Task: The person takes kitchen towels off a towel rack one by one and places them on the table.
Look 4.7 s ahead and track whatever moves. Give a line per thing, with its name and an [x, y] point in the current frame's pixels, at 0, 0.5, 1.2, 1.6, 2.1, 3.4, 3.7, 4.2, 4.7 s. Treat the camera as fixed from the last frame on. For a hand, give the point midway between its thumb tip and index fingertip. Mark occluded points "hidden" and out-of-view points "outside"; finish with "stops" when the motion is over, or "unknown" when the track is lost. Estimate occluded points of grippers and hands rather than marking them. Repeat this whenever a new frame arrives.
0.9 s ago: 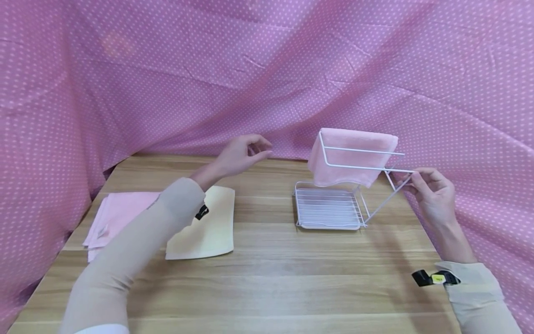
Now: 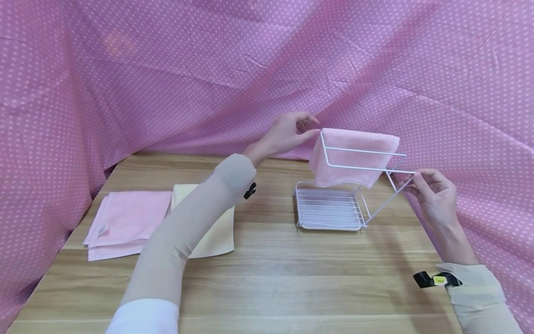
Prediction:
pink kitchen towel: [353, 158] [353, 158] [354, 159] [353, 158] [351, 158] [350, 144] [349, 137] [347, 126] [349, 115]
left hand: [315, 130] [339, 130] [346, 135] [344, 137] [344, 134] [344, 116] [341, 110] [337, 94] [339, 84]

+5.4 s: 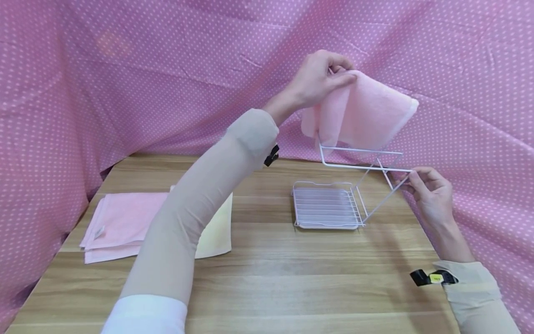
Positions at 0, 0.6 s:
left hand: [352, 77] [357, 63]

